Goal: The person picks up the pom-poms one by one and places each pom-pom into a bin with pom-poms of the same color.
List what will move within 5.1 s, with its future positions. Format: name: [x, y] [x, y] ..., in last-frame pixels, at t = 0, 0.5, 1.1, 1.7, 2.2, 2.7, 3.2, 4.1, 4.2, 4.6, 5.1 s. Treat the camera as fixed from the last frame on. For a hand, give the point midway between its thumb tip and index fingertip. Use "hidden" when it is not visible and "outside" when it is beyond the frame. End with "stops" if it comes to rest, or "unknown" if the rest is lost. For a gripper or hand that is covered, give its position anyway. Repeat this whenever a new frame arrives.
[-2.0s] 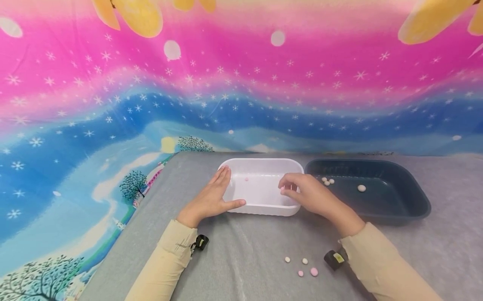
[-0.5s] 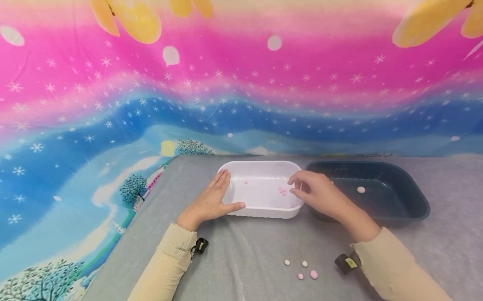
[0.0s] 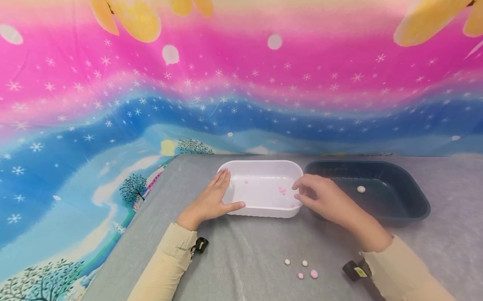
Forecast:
right hand: [298, 195] [302, 206] [305, 218] [311, 237] [314, 250] [314, 264] [313, 272] [315, 279] [315, 279] [317, 281] [317, 283]

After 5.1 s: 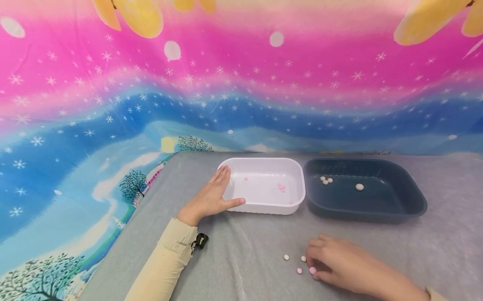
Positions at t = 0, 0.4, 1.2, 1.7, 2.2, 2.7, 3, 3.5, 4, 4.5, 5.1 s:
large pink pom-pom: [312, 270] [310, 268] [304, 255] [308, 243] [306, 238] [303, 228] [301, 223] [300, 213] [297, 203] [294, 194] [292, 188]
right hand: [316, 278] [313, 275] [307, 261] [311, 250] [309, 244] [306, 234] [305, 228] [302, 217] [299, 207] [297, 198] [295, 190]

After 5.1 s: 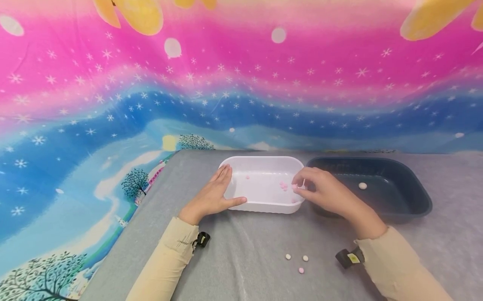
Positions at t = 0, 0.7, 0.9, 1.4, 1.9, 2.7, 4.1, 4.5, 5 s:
right hand: [297, 190] [296, 182] [296, 183] [301, 186] [307, 192] [313, 203] [310, 226] [305, 234] [301, 245]

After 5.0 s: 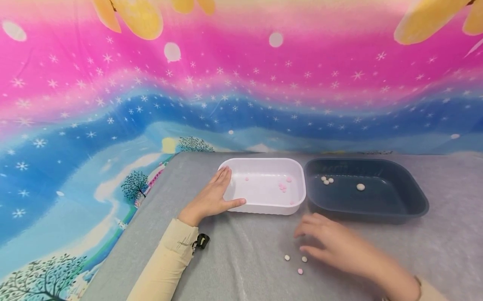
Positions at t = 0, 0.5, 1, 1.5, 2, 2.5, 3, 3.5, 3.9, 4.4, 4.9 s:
small pink pom-pom: [300, 271] [300, 271] [300, 271] [300, 271] [300, 271] [302, 274] [300, 273] [297, 270] [295, 266] [292, 263] [288, 256]
right hand: [299, 246] [297, 259] [297, 269] [299, 274] [303, 281] [306, 279] [304, 278] [300, 276] [297, 273] [294, 269] [290, 262]

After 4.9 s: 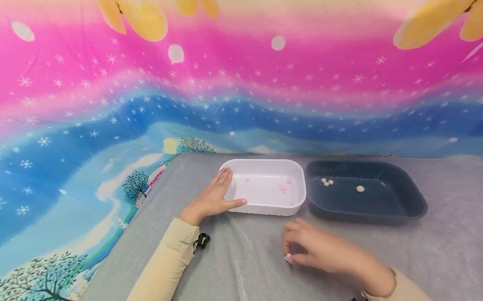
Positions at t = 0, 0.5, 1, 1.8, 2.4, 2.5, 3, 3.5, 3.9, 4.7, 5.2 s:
small pink pom-pom: [288, 256] [287, 247] [284, 236] [286, 218] [286, 207] [286, 205] [284, 196] [286, 191] stops
right hand: [290, 262] [288, 253] [286, 240] [287, 222] [288, 209] [288, 206] [286, 199] [290, 193] [293, 188] [305, 183] [325, 185]

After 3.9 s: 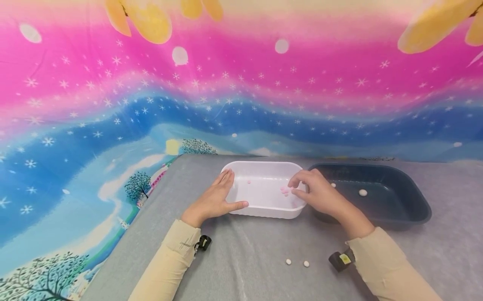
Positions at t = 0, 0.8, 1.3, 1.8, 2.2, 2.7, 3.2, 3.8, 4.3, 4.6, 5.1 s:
right hand: [295, 191] [307, 186] [327, 188] [353, 193] [380, 193] [405, 197] [415, 198] [413, 202] stops

